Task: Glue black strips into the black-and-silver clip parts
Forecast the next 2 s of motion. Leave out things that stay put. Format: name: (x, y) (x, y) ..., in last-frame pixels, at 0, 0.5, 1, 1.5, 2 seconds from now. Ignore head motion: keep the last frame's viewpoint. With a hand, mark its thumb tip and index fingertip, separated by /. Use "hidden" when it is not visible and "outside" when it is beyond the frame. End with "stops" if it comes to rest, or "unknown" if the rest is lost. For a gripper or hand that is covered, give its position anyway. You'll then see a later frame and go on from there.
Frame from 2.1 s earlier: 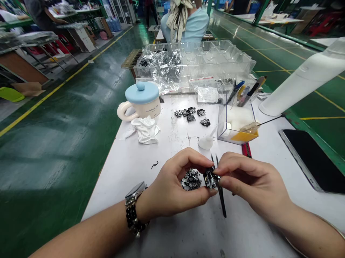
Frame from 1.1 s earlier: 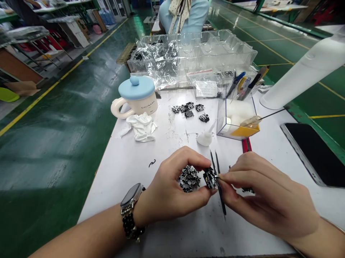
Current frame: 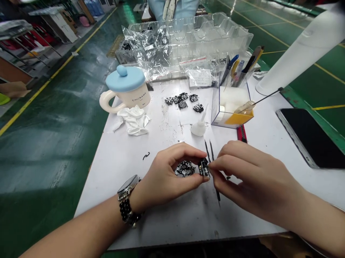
black-and-silver clip part: (204, 168) (204, 167) (204, 164) (202, 161) (200, 161)
left hand: (207, 180)/(208, 157) (209, 183)/(208, 157) (209, 181)/(203, 156) (205, 180)/(200, 154) (206, 179)/(199, 153)
right hand: (213, 167)/(214, 173) (215, 166)/(220, 176) (206, 161)/(207, 161) (204, 160)/(206, 159) (203, 165)/(206, 160)

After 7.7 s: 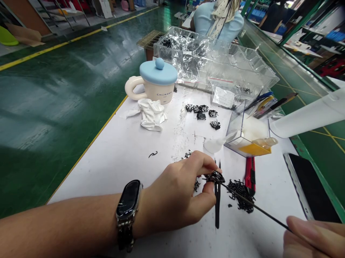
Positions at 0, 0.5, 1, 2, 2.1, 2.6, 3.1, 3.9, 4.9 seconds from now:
black-and-silver clip part: (215, 177) (215, 177) (219, 176) (225, 185) (225, 184) (225, 186) (225, 188) (228, 184) (158, 82)
left hand: (211, 184)/(216, 173) (210, 183)/(216, 173) (216, 180)/(208, 167) (231, 188)/(212, 170) (229, 187)/(212, 171) (227, 185)/(206, 172) (224, 186)/(200, 174) (226, 178)/(212, 168) (153, 82)/(158, 78)

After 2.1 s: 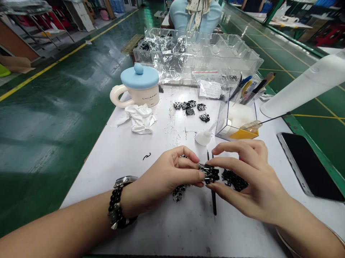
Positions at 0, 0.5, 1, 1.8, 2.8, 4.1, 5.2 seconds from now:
black-and-silver clip part: (209, 173) (209, 175) (209, 176) (211, 173) (129, 90) (210, 177) (215, 188)
small curved black strip: (149, 155) (149, 155) (149, 155) (149, 155) (149, 155) (217, 168) (222, 180)
left hand: (211, 176)/(198, 163) (210, 174)/(191, 165) (208, 175)/(184, 168) (207, 168)/(196, 161) (124, 91)/(128, 86) (211, 177)/(213, 165) (212, 199)/(219, 176)
right hand: (211, 178)/(209, 165) (210, 179)/(208, 167) (210, 181)/(209, 167) (212, 178)/(211, 164) (160, 167)/(154, 168) (230, 167)/(228, 173) (237, 181)/(231, 189)

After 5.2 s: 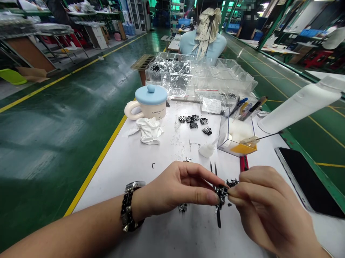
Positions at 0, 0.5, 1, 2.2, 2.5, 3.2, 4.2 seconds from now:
black-and-silver clip part: (221, 195) (224, 198) (225, 204) (226, 204) (222, 198) (217, 189) (214, 179)
small curved black strip: (227, 188) (231, 196) (231, 203) hidden hidden (224, 203) (218, 187)
left hand: (220, 204)/(224, 185) (221, 211)/(227, 187) (222, 215)/(227, 193) (221, 213)/(226, 192) (218, 201)/(225, 185) (217, 193)/(219, 177) (216, 181)/(212, 172)
right hand: (240, 189)/(235, 195) (241, 196)/(237, 200) (243, 198)/(238, 205) unknown

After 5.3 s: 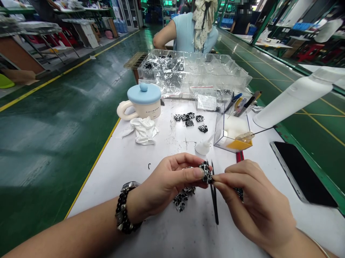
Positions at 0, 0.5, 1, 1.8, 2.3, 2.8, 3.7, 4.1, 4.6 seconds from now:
black-and-silver clip part: (206, 173) (205, 170) (204, 169) (209, 174) (145, 114) (158, 123) (145, 119) (147, 119) (198, 174)
small curved black strip: (212, 178) (210, 175) (208, 172) hidden hidden hidden hidden hidden hidden
small curved black strip: (149, 166) (149, 166) (149, 166) (149, 166) (149, 166) hidden hidden hidden (219, 184)
left hand: (207, 172)/(206, 166) (205, 167)/(207, 167) (205, 167)/(205, 167) (205, 172)/(208, 160) (140, 115)/(143, 112) (153, 124)/(154, 121) (139, 118)/(142, 118) (142, 120)/(145, 118) (197, 173)/(199, 162)
right hand: (222, 181)/(217, 182) (219, 181)/(213, 178) (216, 177)/(211, 175) (215, 181)/(209, 164) (185, 182)/(179, 183) (234, 185)/(232, 184) (144, 167)/(149, 162) (142, 166)/(150, 165) (231, 181)/(228, 184)

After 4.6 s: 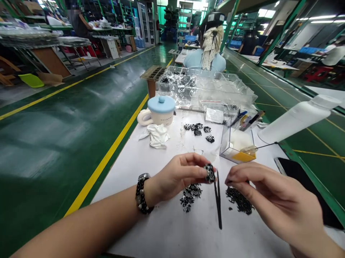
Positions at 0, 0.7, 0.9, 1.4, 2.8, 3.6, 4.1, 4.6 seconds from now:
black-and-silver clip part: (210, 173) (225, 198) (225, 200) (226, 203) (229, 221) (225, 188) (220, 189) (214, 190)
small curved black strip: (227, 183) (227, 190) (228, 192) (228, 195) hidden hidden hidden hidden
left hand: (209, 172)/(210, 164) (224, 198)/(225, 187) (225, 200)/(225, 189) (224, 209)/(225, 192) (231, 246)/(224, 212) (222, 185)/(220, 175) (213, 194)/(237, 188) (213, 196)/(226, 190)
right hand: (236, 182)/(234, 183) (228, 190)/(231, 192) (229, 189)/(231, 193) (229, 195)/(231, 196) (230, 219)/(226, 218) (225, 198)/(222, 181) (219, 196)/(215, 185) (217, 194)/(212, 186)

